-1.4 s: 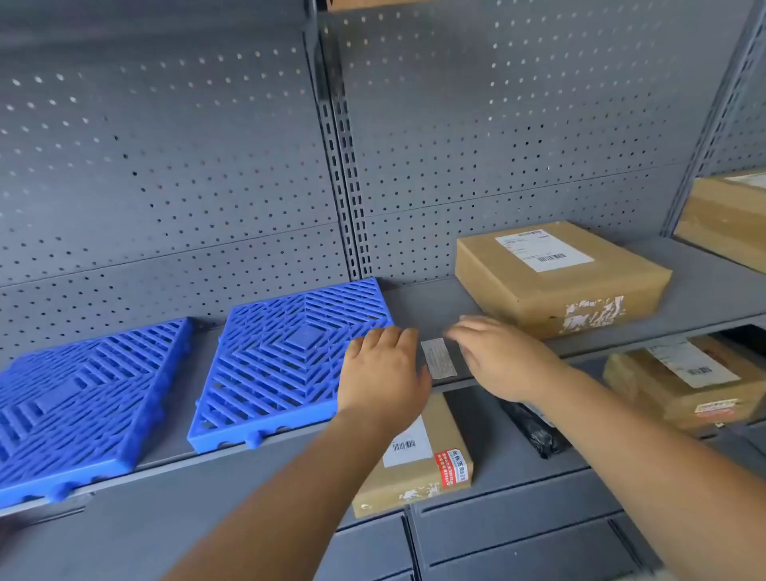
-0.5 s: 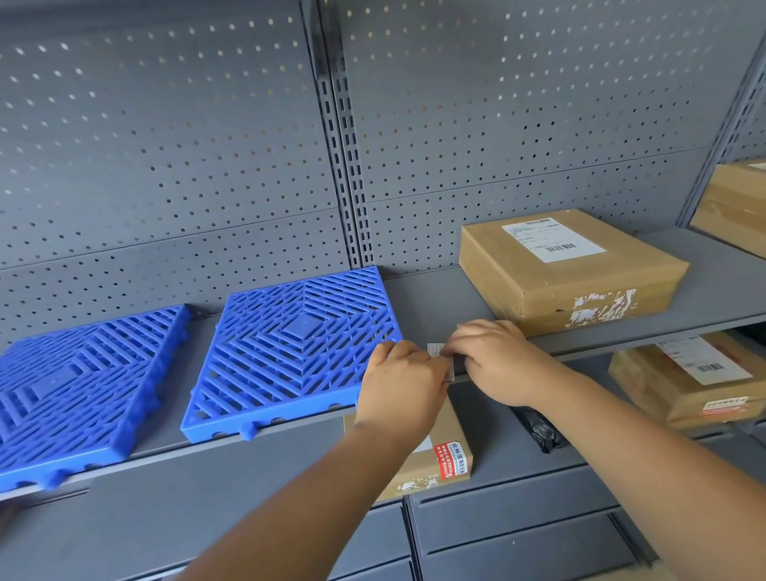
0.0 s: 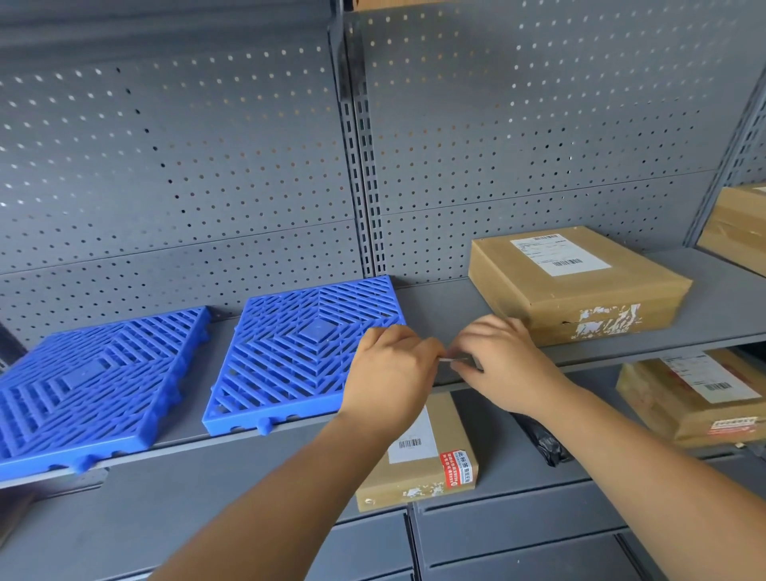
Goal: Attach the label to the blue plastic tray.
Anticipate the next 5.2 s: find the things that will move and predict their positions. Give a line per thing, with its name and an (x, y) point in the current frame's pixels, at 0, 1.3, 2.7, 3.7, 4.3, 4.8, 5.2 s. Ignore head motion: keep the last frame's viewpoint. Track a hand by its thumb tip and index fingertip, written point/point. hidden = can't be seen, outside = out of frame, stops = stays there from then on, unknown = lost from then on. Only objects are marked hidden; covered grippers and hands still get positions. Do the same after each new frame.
white paper label: (445, 358) (315, 385) stops
white paper label: hidden (459, 351) (477, 350) (483, 347) (493, 373) (437, 360) (323, 368)
left hand: (421, 360)/(431, 362) (289, 395)/(296, 394) (387, 376)/(388, 359) (486, 391)/(489, 374) (459, 388)/(465, 396) (397, 368)/(398, 371) (291, 379)/(297, 377)
right hand: (452, 360)/(450, 361) (339, 391)/(338, 393) (506, 344)/(478, 335) (519, 377)/(488, 352) (508, 383)/(504, 377) (467, 359)/(461, 360) (368, 360)/(363, 361)

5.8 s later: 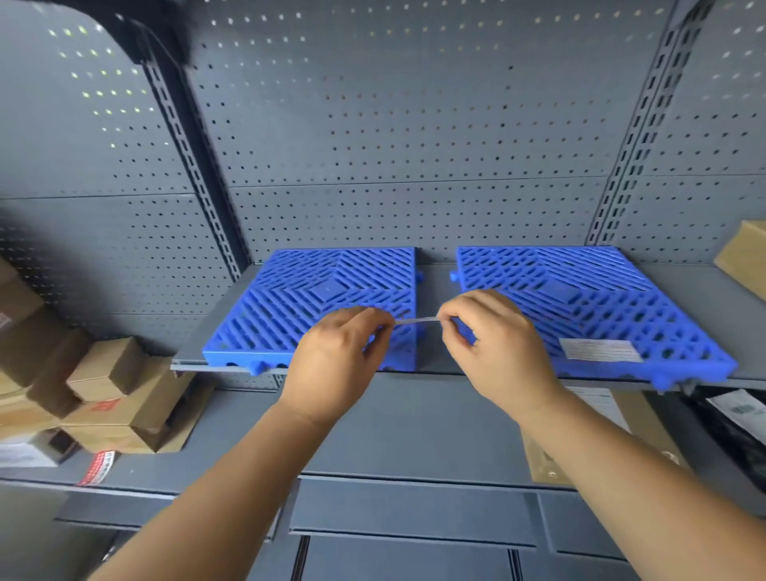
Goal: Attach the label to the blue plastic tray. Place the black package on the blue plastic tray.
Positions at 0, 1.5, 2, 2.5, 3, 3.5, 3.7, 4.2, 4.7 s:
white paper label: (416, 320) (305, 341) (314, 342) stops
left hand: (381, 328)/(384, 327) (275, 353)/(277, 349) (303, 350)/(301, 334) (475, 393)/(462, 344) outside outside outside outside outside
right hand: (458, 316)/(452, 320) (338, 353)/(334, 351) (356, 360)/(358, 333) (520, 406)/(537, 361) outside outside outside outside outside

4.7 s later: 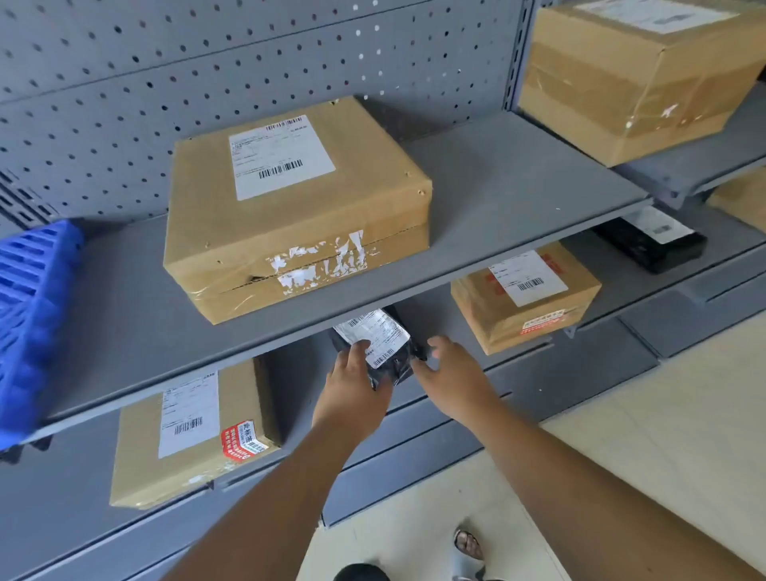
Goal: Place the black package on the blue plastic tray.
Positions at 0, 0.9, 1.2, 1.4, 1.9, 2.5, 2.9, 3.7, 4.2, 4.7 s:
crinkled black package with white label: (376, 340) (369, 336) (367, 344) (366, 352) (381, 379) (367, 459) (255, 508) outside outside outside
left hand: (385, 373)/(367, 342) (364, 354)/(359, 351) (361, 363)/(356, 355) (355, 372)/(348, 358) (364, 404)/(348, 385) (358, 548)/(323, 513) outside outside outside outside
right hand: (414, 359)/(429, 343) (392, 340)/(396, 341) (393, 348)/(390, 348) (390, 359)/(388, 352) (410, 395)/(401, 389) (434, 509)/(412, 496) outside outside outside outside

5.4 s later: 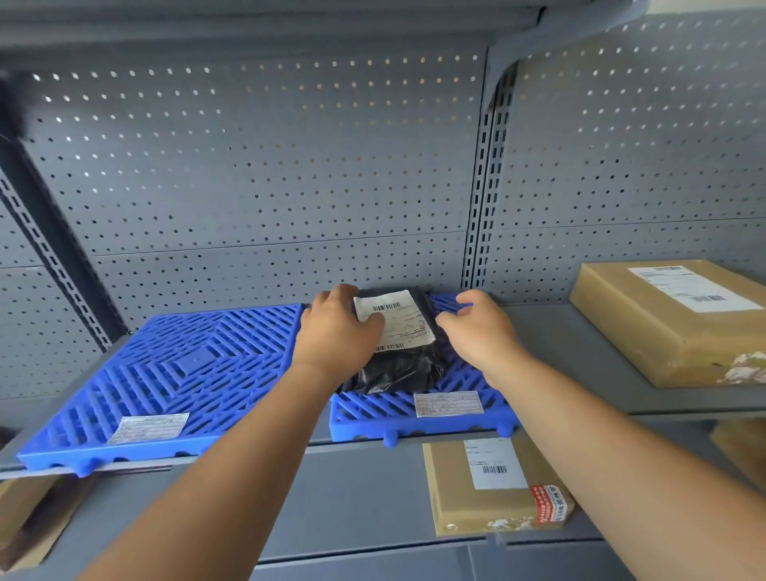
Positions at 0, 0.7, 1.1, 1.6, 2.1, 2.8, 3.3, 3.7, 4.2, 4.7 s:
crinkled black package with white label: (395, 337) (410, 329) stops
left hand: (377, 313)/(354, 289) (643, 338)/(608, 294) outside outside outside outside outside outside outside outside
right hand: (444, 314)/(456, 295) (665, 329)/(681, 308) outside outside outside outside outside outside outside outside

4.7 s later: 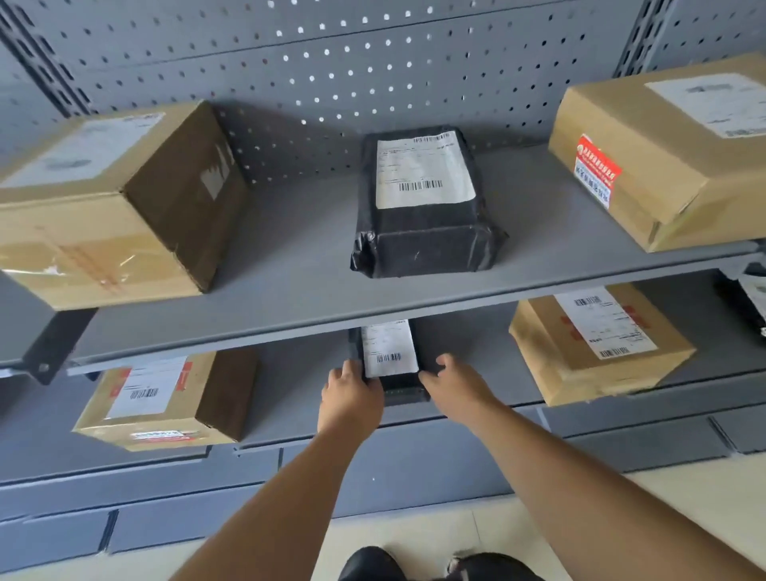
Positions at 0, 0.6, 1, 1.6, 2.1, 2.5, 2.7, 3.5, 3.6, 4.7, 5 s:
boxy black package with white label: (389, 357) (388, 351) (383, 356) (380, 379) (323, 432) outside outside hidden hidden hidden hidden
left hand: (369, 378)/(362, 367) (365, 364)/(368, 366) (364, 372)/(364, 368) (360, 406)/(353, 399) (314, 483)/(302, 476) outside outside unknown
right hand: (422, 371)/(437, 360) (410, 358)/(409, 367) (401, 367)/(416, 348) (407, 393)/(402, 391) (362, 443)/(353, 442) outside outside unknown

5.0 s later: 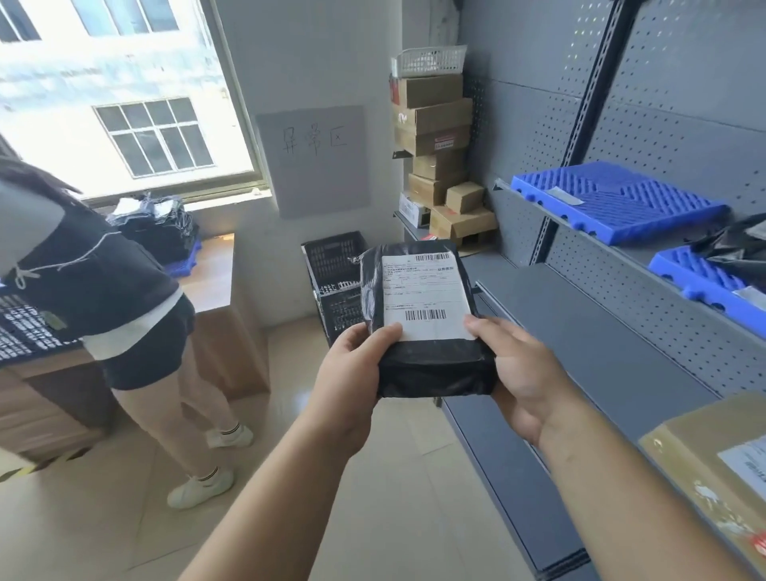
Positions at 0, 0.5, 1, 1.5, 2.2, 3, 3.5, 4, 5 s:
boxy black package with white label: (426, 315) (545, 209) (704, 168) outside outside outside outside outside hidden
left hand: (398, 329)/(400, 322) (517, 217)/(512, 219) (663, 178)/(664, 189) outside outside outside outside outside unknown
right hand: (464, 319)/(456, 319) (578, 214)/(567, 217) (744, 173)/(735, 186) outside outside outside outside unknown

